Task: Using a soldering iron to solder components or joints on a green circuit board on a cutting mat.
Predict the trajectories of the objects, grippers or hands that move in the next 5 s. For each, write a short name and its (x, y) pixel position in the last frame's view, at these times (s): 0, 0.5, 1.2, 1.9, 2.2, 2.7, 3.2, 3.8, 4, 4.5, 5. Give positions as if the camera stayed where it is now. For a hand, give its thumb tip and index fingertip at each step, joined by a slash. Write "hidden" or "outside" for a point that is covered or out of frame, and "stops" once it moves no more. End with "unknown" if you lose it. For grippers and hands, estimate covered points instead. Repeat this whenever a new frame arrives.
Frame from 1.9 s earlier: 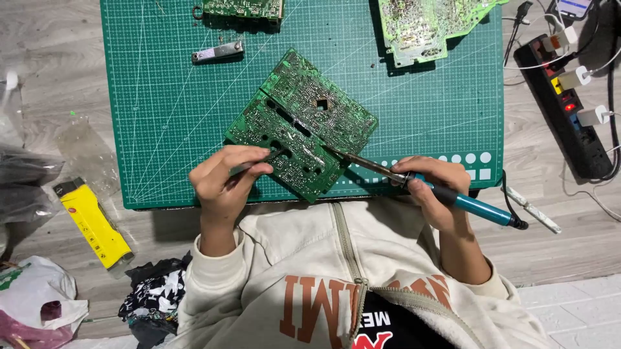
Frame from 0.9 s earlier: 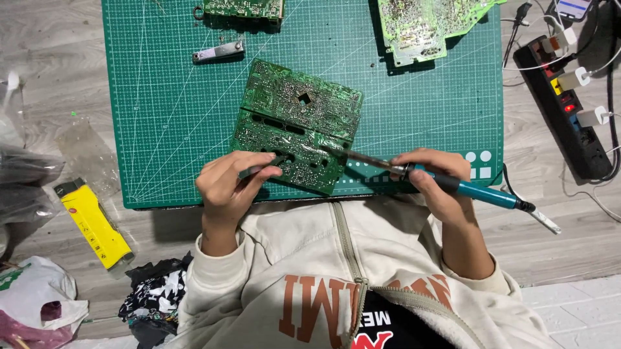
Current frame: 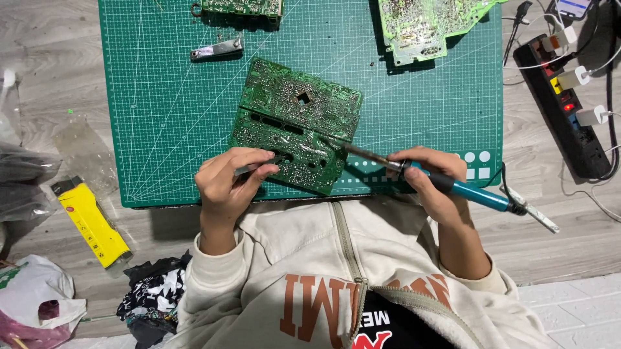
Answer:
right hand: (406, 163)/(392, 159) (410, 158)/(395, 154) (404, 162)/(390, 158) (399, 161)/(386, 157) (396, 159)/(384, 155) (394, 160)/(382, 156) (394, 161)/(381, 157) (408, 157)/(392, 153) (413, 160)/(396, 158) (417, 161)/(400, 159) (420, 159)/(403, 156)

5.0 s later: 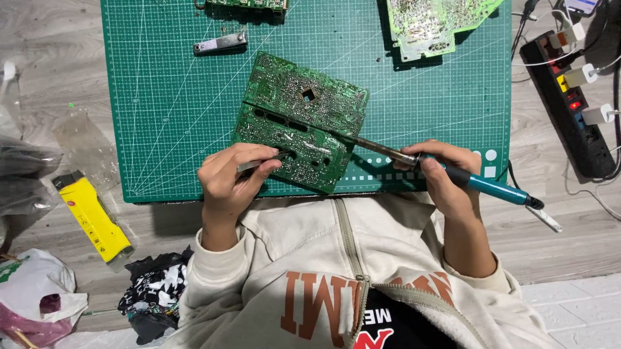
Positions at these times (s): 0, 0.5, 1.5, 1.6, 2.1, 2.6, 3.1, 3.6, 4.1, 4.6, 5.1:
teal-handled soldering iron: (437, 167) (441, 171) (444, 168) (443, 166) (443, 165) (447, 167) (448, 167) (450, 167) (451, 168) (453, 168) (458, 169)
right hand: (426, 158)/(409, 154) (426, 159)/(407, 157) (430, 158)/(408, 156) (431, 156)/(409, 152) (432, 155)/(412, 153) (435, 155)/(412, 155) (436, 152)/(413, 151) (440, 153)/(414, 154) (442, 153)/(416, 156) (444, 154)/(419, 157) (450, 152)/(422, 158)

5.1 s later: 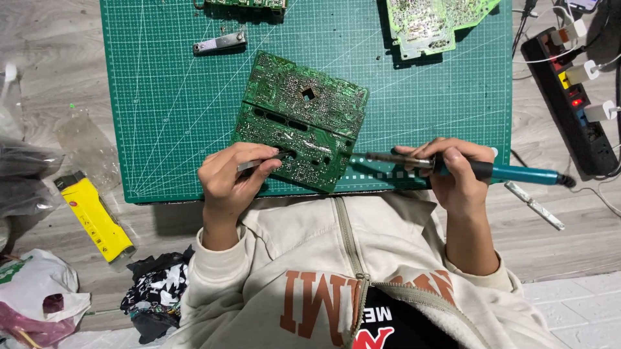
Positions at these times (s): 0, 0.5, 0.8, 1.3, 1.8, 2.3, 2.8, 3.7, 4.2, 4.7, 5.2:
metal tweezers: (263, 160) (263, 159) (263, 160) (263, 160) (263, 159) (263, 160) (260, 156) (259, 154) (260, 155) (259, 154) (257, 142)
left hand: (279, 158)/(274, 154) (278, 158)/(273, 154) (279, 158)/(273, 154) (277, 157)/(273, 153) (278, 158)/(273, 154) (278, 158)/(273, 154) (272, 151)/(269, 146) (276, 153)/(272, 144) (277, 154)/(270, 145) (275, 152)/(269, 152) (282, 134)/(280, 136)
right hand: (450, 150)/(422, 156) (454, 149)/(426, 157) (454, 149)/(427, 157) (459, 149)/(433, 151) (454, 145)/(427, 151) (450, 145)/(423, 152) (456, 148)/(426, 159) (453, 147)/(426, 157) (453, 150)/(425, 160) (460, 147)/(433, 155) (456, 149)/(428, 155)

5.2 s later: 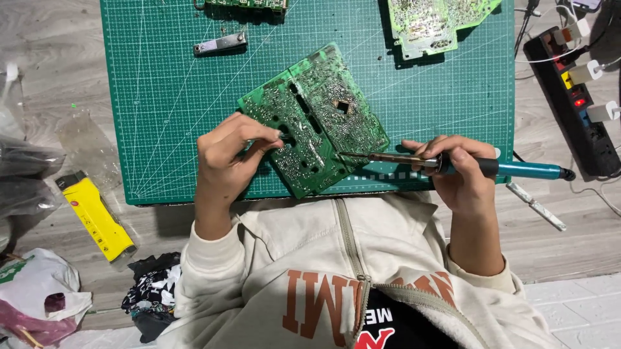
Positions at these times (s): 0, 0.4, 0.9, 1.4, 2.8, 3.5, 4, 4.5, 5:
dark green square circuit board with slots: (313, 121) (314, 118) (312, 118) (313, 118) (329, 129) stops
teal-handled soldering iron: (456, 165) (454, 145) (446, 142) (448, 143) (450, 150) (446, 150) stops
metal tweezers: (258, 143) (268, 145) (258, 138) (258, 133) (274, 122) (268, 136) stops
left hand: (283, 135)/(280, 137) (284, 140)/(286, 137) (278, 135)/(273, 130) (269, 127)/(271, 125) (284, 123)/(280, 124) (279, 133)/(276, 130) (282, 133)/(279, 130) stops
right hand: (458, 150)/(430, 156) (447, 138)/(421, 140) (432, 131)/(411, 137) (436, 131)/(413, 139) (439, 138)/(416, 147) (429, 139)/(408, 148) (433, 138)/(410, 145) (430, 140)/(408, 147) (430, 142)/(408, 149)

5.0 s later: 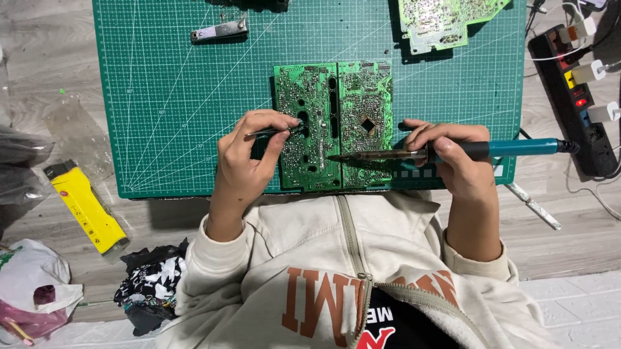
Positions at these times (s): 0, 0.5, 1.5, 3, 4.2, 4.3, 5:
left hand: (287, 128)/(286, 127) (287, 128)/(286, 130) (292, 133)/(297, 128) (295, 135)/(295, 133) stops
right hand: (438, 141)/(415, 147) (441, 138)/(419, 146) (442, 138)/(418, 150) (444, 133)/(420, 148) (453, 132)/(430, 151) (453, 130)/(429, 143) (449, 135)/(425, 151)

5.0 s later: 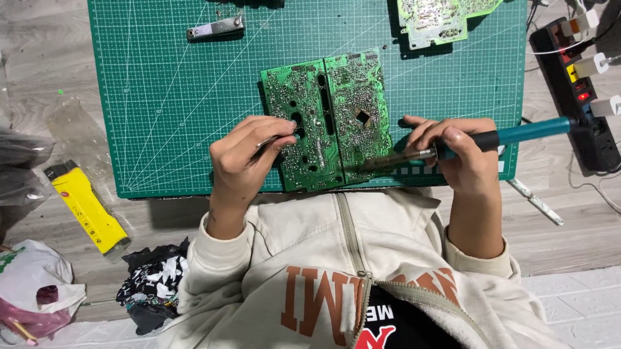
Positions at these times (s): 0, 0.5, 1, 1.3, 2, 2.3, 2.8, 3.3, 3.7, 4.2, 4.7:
dark green square circuit board with slots: (328, 120) (328, 120) (328, 120) (327, 120) (327, 120) (325, 120) (318, 104) stops
teal-handled soldering iron: (460, 145) (462, 140) (462, 138) (464, 139) (466, 139) (466, 141) (470, 143) (477, 143) stops
left hand: (295, 134)/(292, 131) (295, 136)/(295, 132) (295, 136)/(295, 131) (294, 135)/(294, 130) (291, 133)/(290, 126) (291, 136)/(288, 133) (294, 139)/(289, 134) (296, 145)/(289, 133) stops
right hand: (448, 132)/(425, 149) (454, 123)/(428, 137) (458, 118)/(429, 131) (458, 119)/(431, 138) (459, 120)/(432, 144) (460, 119)/(434, 139) (468, 124)/(439, 139) (469, 123)/(442, 143) (470, 120)/(439, 135) (471, 119)/(442, 134) (470, 121)/(444, 141)

